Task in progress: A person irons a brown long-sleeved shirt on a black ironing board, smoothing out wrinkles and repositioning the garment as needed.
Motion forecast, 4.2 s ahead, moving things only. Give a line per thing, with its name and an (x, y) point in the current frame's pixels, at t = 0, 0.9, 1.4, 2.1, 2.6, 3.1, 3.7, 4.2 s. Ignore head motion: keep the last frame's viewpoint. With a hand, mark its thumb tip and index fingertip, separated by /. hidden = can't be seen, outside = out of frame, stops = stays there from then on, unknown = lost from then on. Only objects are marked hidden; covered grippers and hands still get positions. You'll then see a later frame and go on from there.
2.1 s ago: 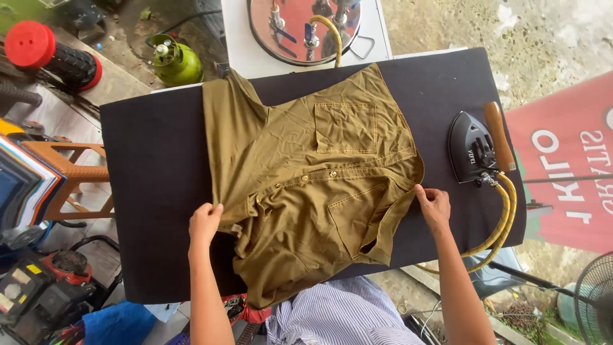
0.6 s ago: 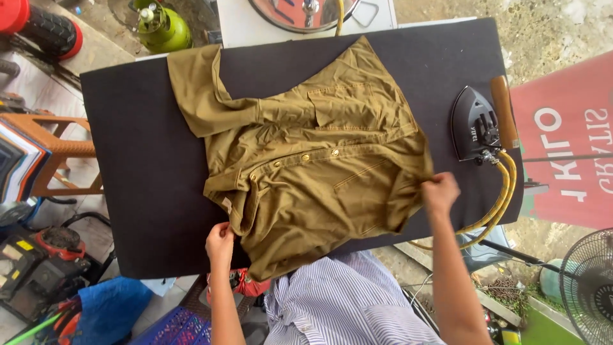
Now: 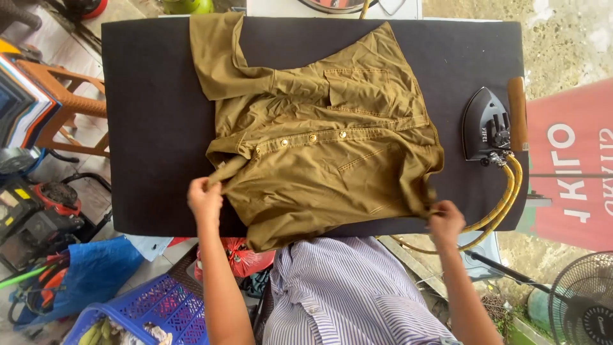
olive-brown button-up shirt: (316, 140) (317, 153) (317, 150) (312, 151) (308, 145) (308, 133) (312, 131) (317, 126)
left hand: (217, 183)/(212, 180) (277, 269)/(278, 255) (278, 270)/(267, 276) (212, 156)/(205, 146) (206, 92)/(206, 104) (230, 50)/(215, 59) (309, 78)/(308, 63) (311, 82)/(308, 60)
right hand: (432, 216)/(430, 208) (433, 227)/(440, 227) (386, 148)/(389, 135) (400, 124)/(414, 116) (395, 32)/(404, 36) (406, 24)/(412, 28) (414, 77)/(429, 82) (350, 66)/(355, 45)

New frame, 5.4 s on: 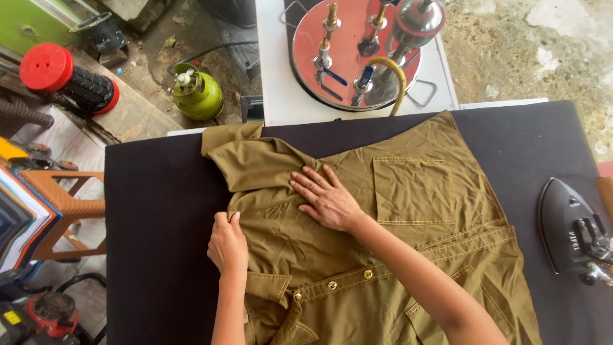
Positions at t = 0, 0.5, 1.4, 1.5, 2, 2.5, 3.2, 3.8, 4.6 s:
left hand: (238, 215)/(230, 221) (237, 213)/(230, 219) (214, 293)/(219, 288) (216, 296)/(221, 289) (214, 295)/(219, 287) (276, 337)/(267, 322) (271, 340)/(252, 335) outside outside
right hand: (297, 209)/(290, 181) (279, 249)/(262, 234) (251, 269)/(231, 253) (257, 282)/(238, 273) (484, 203)/(493, 184) (530, 314)/(538, 303) (500, 247)/(522, 236) outside (350, 342)/(352, 340)

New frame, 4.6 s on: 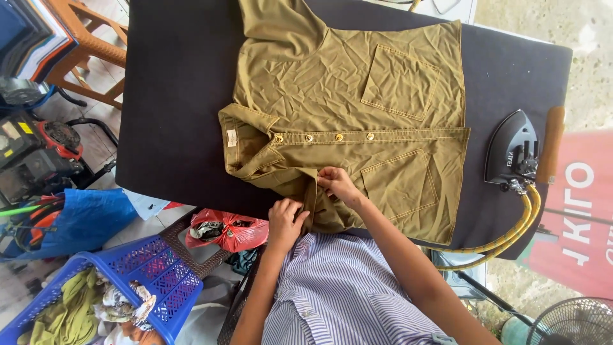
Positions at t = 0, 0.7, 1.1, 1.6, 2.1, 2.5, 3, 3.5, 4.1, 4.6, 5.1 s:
olive-brown button-up shirt: (340, 132) (342, 131) (342, 133) (342, 133) (347, 131) (339, 134) (343, 129) (341, 127) (345, 122) (331, 112) (339, 116)
black steam iron with wooden handle: (517, 149) (517, 149) (517, 149) (517, 149) (517, 149) (517, 149) (517, 149) (513, 149) (302, 97) (273, 84) (260, 85)
left hand: (309, 213)/(302, 208) (309, 215)/(310, 223) (278, 265)/(268, 273) (292, 194)/(283, 202) (285, 209)/(280, 217) (279, 190)/(280, 183) (313, 167)/(305, 144) (247, 111)/(250, 105) (227, 92)/(230, 91) (226, 112)/(227, 108) (224, 116)/(222, 120)
right hand: (314, 180)/(316, 180) (344, 164)/(345, 143) (337, 180)/(344, 142) (324, 203)/(323, 176) (430, 217)/(448, 209) (437, 222)/(454, 229) (518, 180)/(558, 178) (533, 162)/(535, 162) (311, 91)/(315, 88) (276, 82)/(284, 79) (255, 82)/(260, 82)

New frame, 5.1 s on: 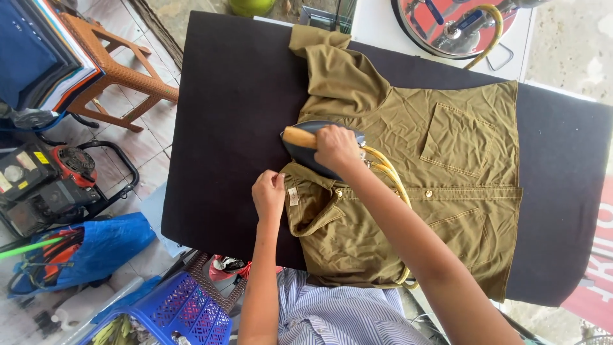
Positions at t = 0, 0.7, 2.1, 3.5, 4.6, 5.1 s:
black steam iron with wooden handle: (322, 149) (322, 155) (361, 147) (404, 117) (373, 150) (439, 141)
right hand: (322, 150)/(323, 147) (324, 154)/(327, 150) (371, 141)/(373, 136) (423, 107)/(428, 104) (381, 142)/(386, 137) (455, 132)/(457, 131)

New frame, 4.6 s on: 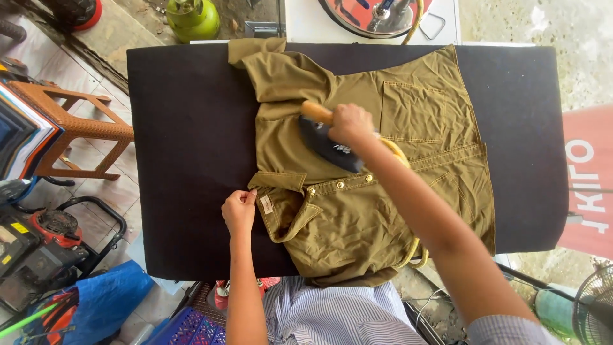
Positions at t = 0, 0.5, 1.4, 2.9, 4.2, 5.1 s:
black steam iron with wooden handle: (331, 140) (393, 116) (436, 91) (384, 106) (341, 127) (320, 158)
left hand: (254, 191)/(252, 197) (254, 193)/(251, 198) (253, 194)/(249, 200) (255, 142)/(250, 146) (258, 142)/(256, 144) (241, 188)/(243, 194)
right hand: (336, 130)/(340, 124) (404, 104)/(408, 102) (451, 78)/(458, 74) (393, 96)/(392, 91) (355, 121)/(356, 116) (328, 165)/(327, 164)

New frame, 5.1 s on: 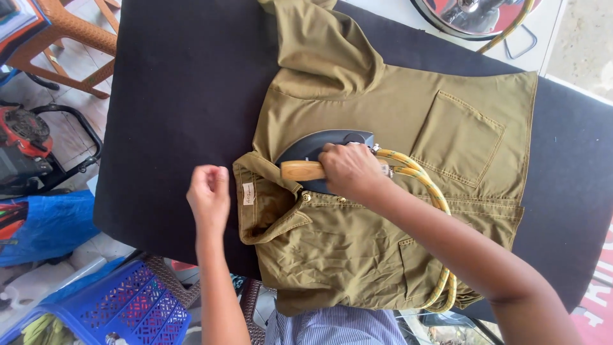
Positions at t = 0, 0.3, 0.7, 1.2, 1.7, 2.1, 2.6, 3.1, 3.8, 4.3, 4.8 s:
olive-brown button-up shirt: (383, 187) (385, 188) (385, 189) (390, 192) (381, 191) (388, 193) (389, 194) (385, 191) (394, 195) (388, 201) (389, 200)
black steam iron with wooden handle: (328, 163) (321, 156) (328, 161) (336, 162) (439, 157) (436, 170) (449, 169) (502, 176) (563, 181) (611, 204) (611, 204)
left hand: (221, 167)/(221, 173) (278, 189)/(274, 204) (272, 189)/(272, 200) (274, 185)/(273, 196) (271, 184)/(270, 189) (271, 185)/(274, 196) (268, 185)/(271, 196) (265, 185)/(266, 196) (270, 187)/(269, 196) (271, 192)/(265, 192) (266, 192)/(264, 191)
right hand: (335, 175)/(334, 173) (328, 164)/(328, 163) (340, 177)/(337, 172) (341, 170)/(340, 169) (470, 161)/(466, 154) (458, 183)/(451, 176) (475, 181)/(467, 177) (539, 191)/(534, 182) (607, 190)/outside outside unknown

